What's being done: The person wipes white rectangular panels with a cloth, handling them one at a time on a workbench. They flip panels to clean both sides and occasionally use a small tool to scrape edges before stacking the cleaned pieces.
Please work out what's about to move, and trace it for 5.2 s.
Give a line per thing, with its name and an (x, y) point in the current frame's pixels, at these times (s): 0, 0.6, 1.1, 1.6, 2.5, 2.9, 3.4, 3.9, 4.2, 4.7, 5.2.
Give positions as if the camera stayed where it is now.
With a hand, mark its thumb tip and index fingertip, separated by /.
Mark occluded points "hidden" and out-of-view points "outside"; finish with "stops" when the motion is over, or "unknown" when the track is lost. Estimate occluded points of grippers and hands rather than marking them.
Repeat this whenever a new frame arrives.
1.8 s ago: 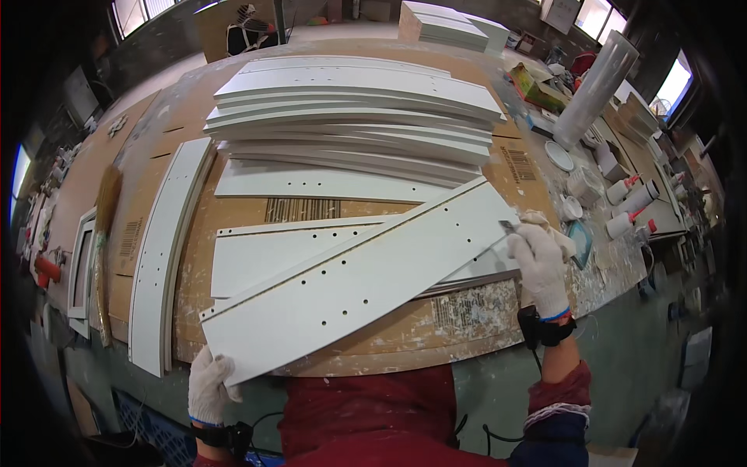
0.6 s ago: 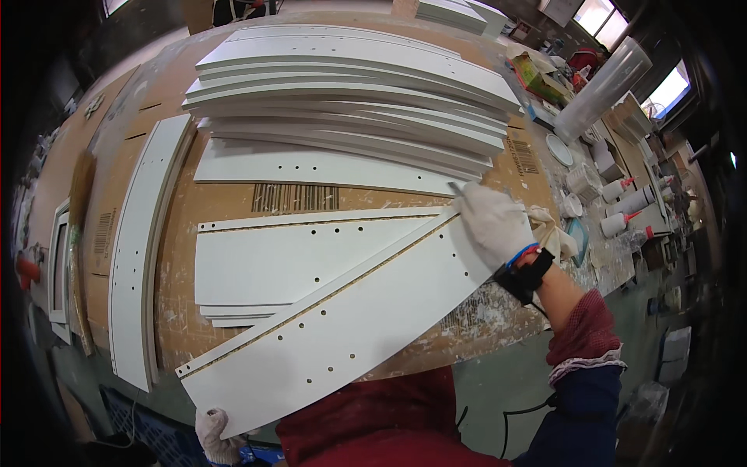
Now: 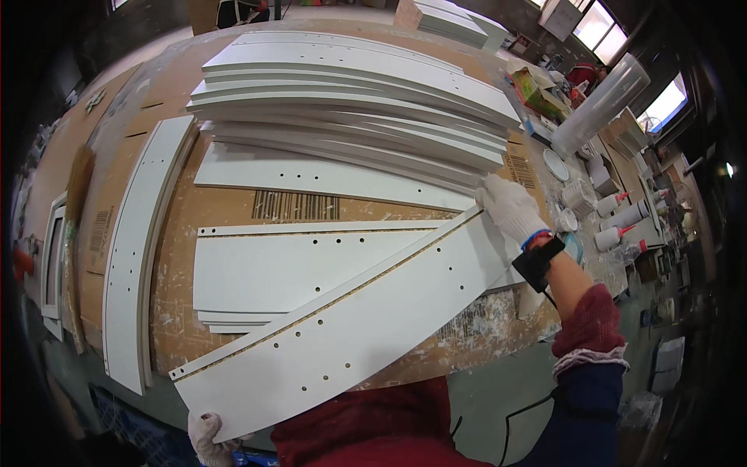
white grooved panel with drilled holes: (356, 320) (351, 332) (404, 313) (401, 299) (389, 305) (396, 295) (399, 308) (392, 310) (391, 309) (359, 334) (398, 292)
small metal scraper blade: (482, 186) (503, 206) (453, 218) hidden hidden (476, 240) (481, 224) (303, 396) (322, 343) (329, 276) (290, 363)
left hand: (208, 411)/(214, 395) (220, 415)/(227, 392) (305, 397)/(312, 369) (321, 390)/(318, 360) (237, 372)/(291, 342) (307, 377)/(302, 356) (308, 383)/(310, 354) (318, 390)/(304, 351) (251, 363)/(303, 337) (247, 364)/(302, 332) (292, 375)/(292, 348)
right hand: (480, 189)/(490, 191) (499, 206)/(508, 204) (457, 231)/(468, 231) (258, 374)/(261, 366) (294, 417)/(300, 415) (485, 259)/(487, 256) (484, 236)/(496, 238) (331, 403)/(331, 395) (339, 362)/(353, 361) (344, 297)/(354, 293) (306, 384)/(317, 369)

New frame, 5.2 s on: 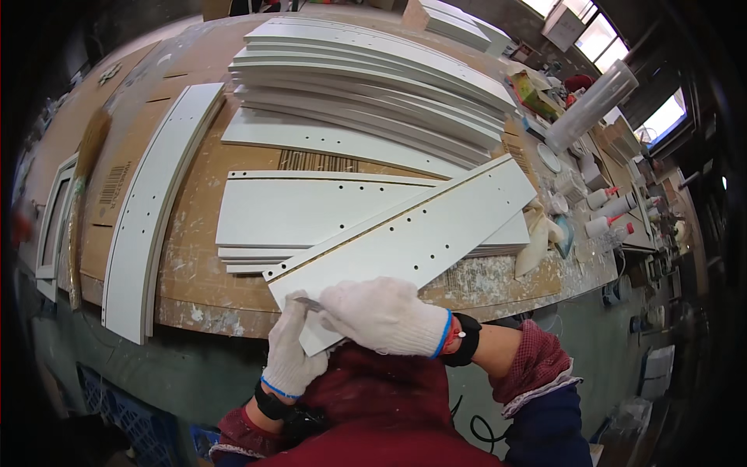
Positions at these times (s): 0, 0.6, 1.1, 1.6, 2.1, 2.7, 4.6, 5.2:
white grooved panel with drilled holes: (414, 239) (353, 284) (366, 275) (380, 290) (375, 286) (370, 292) (386, 282) (409, 264)
small metal scraper blade: (308, 302) (479, 209) (514, 199) (491, 162) (422, 187) hidden (434, 193) (468, 195)
left hand: (307, 318)/(308, 294) (223, 370)/(229, 361) (228, 364)/(236, 357) (267, 372)/(268, 363) (273, 376)/(269, 361) (269, 361)/(272, 344) (332, 359)/(321, 324) (259, 345)/(292, 314)
right hand: (323, 324)/(334, 311) (483, 220)/(491, 222) (517, 211)/(525, 213) (493, 172)/(503, 174) (431, 200)/(444, 197) (507, 162)/(515, 164) (438, 206)/(451, 206) (302, 394)/(297, 381)

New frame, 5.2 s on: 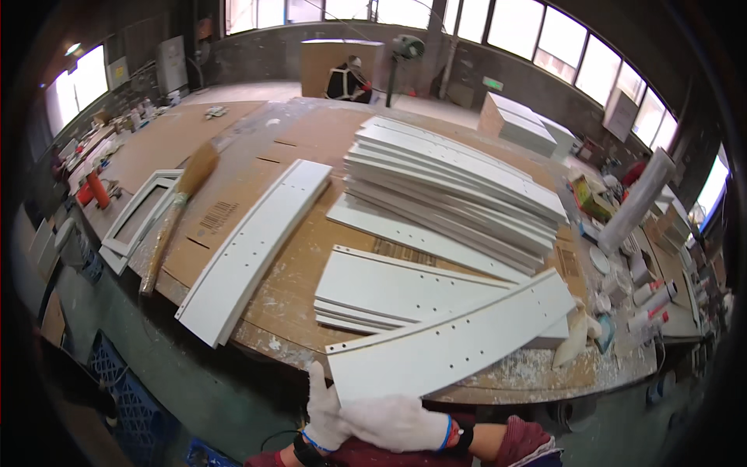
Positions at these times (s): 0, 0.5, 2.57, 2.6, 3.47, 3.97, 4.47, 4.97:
white grooved panel with drilled holes: (461, 342) (445, 346) (434, 359) (434, 360) (434, 360) (429, 366) (432, 361) (436, 360)
small metal scraper blade: (518, 292) (532, 296) (563, 309) (556, 309) (558, 278) (567, 286) (568, 305) (561, 306)
left hand: (325, 381)/(356, 368) (322, 377)/(329, 371) (304, 390)/(300, 381) (302, 391)/(298, 382) (305, 398)/(305, 386) (290, 394)/(287, 383) (299, 390)/(304, 388) (307, 394)/(313, 392)
right hand: (349, 427)/(347, 416) (536, 304)/(544, 304) (565, 314)/(570, 313) (559, 315)/(563, 314) (554, 286)/(556, 286) (566, 288)/(572, 290) (573, 306)/(574, 309) (560, 313)/(564, 318)

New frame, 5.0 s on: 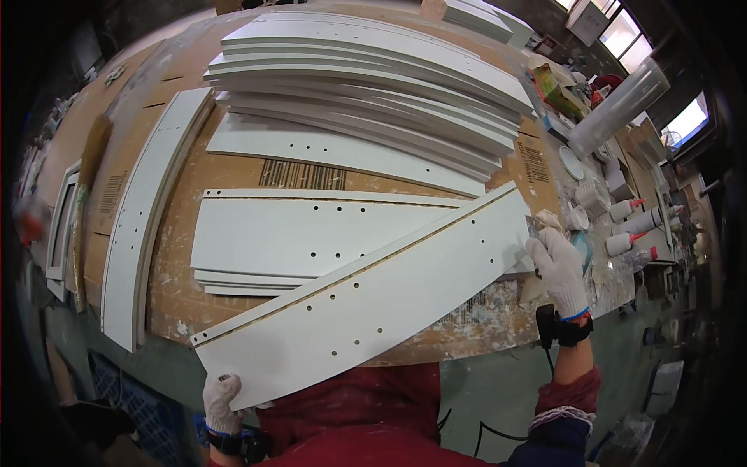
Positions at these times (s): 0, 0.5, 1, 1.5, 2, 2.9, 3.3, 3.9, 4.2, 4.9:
white grooved panel with drilled holes: (373, 301) (376, 293) (372, 287) (357, 280) (358, 288) (361, 304) (373, 302) (402, 274) stops
small metal scraper blade: (532, 228) (467, 308) (466, 313) hidden hidden hidden hidden hidden hidden hidden
cream wiping cloth: (533, 269) (533, 269) (554, 259) (548, 238) (564, 279) (552, 278) stops
small blue touch-up pad: hidden hidden hidden hidden (481, 200) (487, 202) (572, 179) (587, 219) (581, 222) (595, 226)
left hand: (229, 375)/(243, 363) (217, 366)/(228, 357) (208, 358)/(212, 356) (199, 362)/(201, 355) (194, 361)/(202, 355) (193, 368)/(199, 361) (194, 362)/(201, 359) (227, 323)/(234, 322) (230, 325)/(236, 330) (229, 320)/(237, 330)
right hand: (532, 243)/(537, 248) (480, 319)/(483, 308) (569, 266)/(581, 254) (523, 261)/(528, 235) (573, 285)/(572, 268) (497, 212)/(491, 203) (565, 191)/(564, 182) (585, 223)/(591, 211) (579, 226)/(585, 213) (594, 230)/(598, 221)

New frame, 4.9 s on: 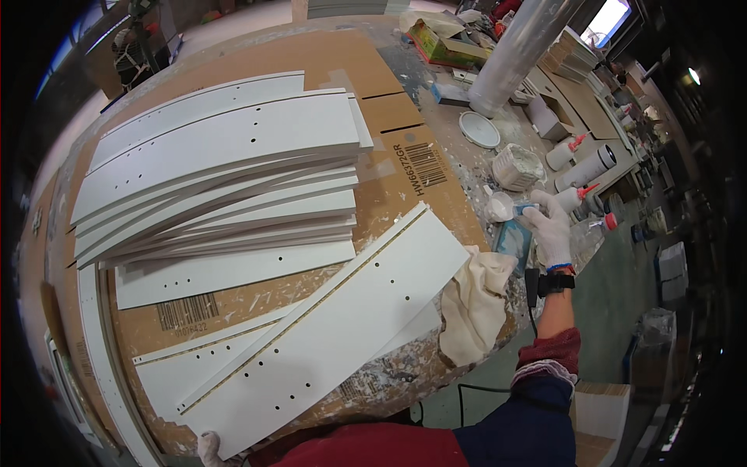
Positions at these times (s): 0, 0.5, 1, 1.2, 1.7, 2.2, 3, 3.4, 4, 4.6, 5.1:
white grooved panel with drilled holes: (329, 327) (328, 328) (332, 329) (333, 330) (332, 334) (333, 334) (338, 334) (338, 334) (338, 334) (322, 353) (312, 358)
small blue touch-up pad: (525, 210) (524, 235) (506, 214) (444, 212) (418, 196) (408, 207) (442, 195) (459, 228) (477, 234) (442, 243) (275, 320)
left hand: (205, 431)/(215, 433) (206, 430)/(216, 433) (205, 434)/(215, 425) (206, 432)/(215, 424) (210, 433)/(221, 431) (210, 433)/(218, 426) (209, 433)/(217, 433) (212, 435)/(218, 431) (211, 431)/(221, 422) (218, 429)/(229, 421) (228, 427)/(236, 422)
right hand: (528, 211)/(531, 195) (532, 233)/(540, 217) (513, 212)/(518, 193) (455, 204)/(452, 176) (425, 185)/(420, 161) (406, 194)/(400, 172) (451, 185)/(449, 165) (466, 214)/(463, 194) (484, 226)/(480, 207) (455, 233)/(454, 200) (283, 301)/(272, 272)

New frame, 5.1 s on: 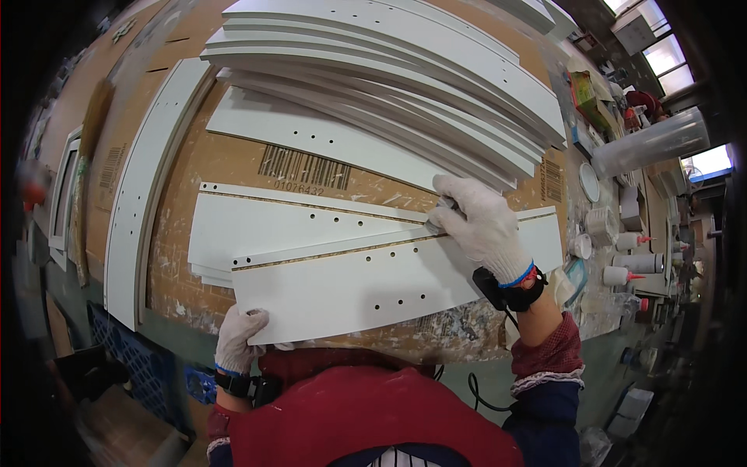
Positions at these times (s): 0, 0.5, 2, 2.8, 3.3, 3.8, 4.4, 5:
white grooved panel with drilled holes: (403, 278) (402, 278) (398, 290) (380, 296) (403, 283) (411, 284) (391, 287) (378, 293)
small blue touch-up pad: (437, 222) (543, 206) hidden (253, 258) (525, 213) (520, 206) (514, 198) (502, 213)
left hand: (264, 309)/(271, 307) (268, 308)/(277, 308) (285, 321)/(303, 310) (288, 331)/(305, 320) (281, 321)/(294, 306) (273, 325)/(286, 310) (260, 327)/(268, 318) (238, 332)/(245, 319)
right hand: (444, 211)/(446, 182) (546, 194)/(551, 177) (231, 264)/(230, 239) (255, 248)/(259, 216) (531, 203)/(541, 186) (347, 244)/(344, 220) (519, 193)/(522, 178) (506, 201)/(510, 182)

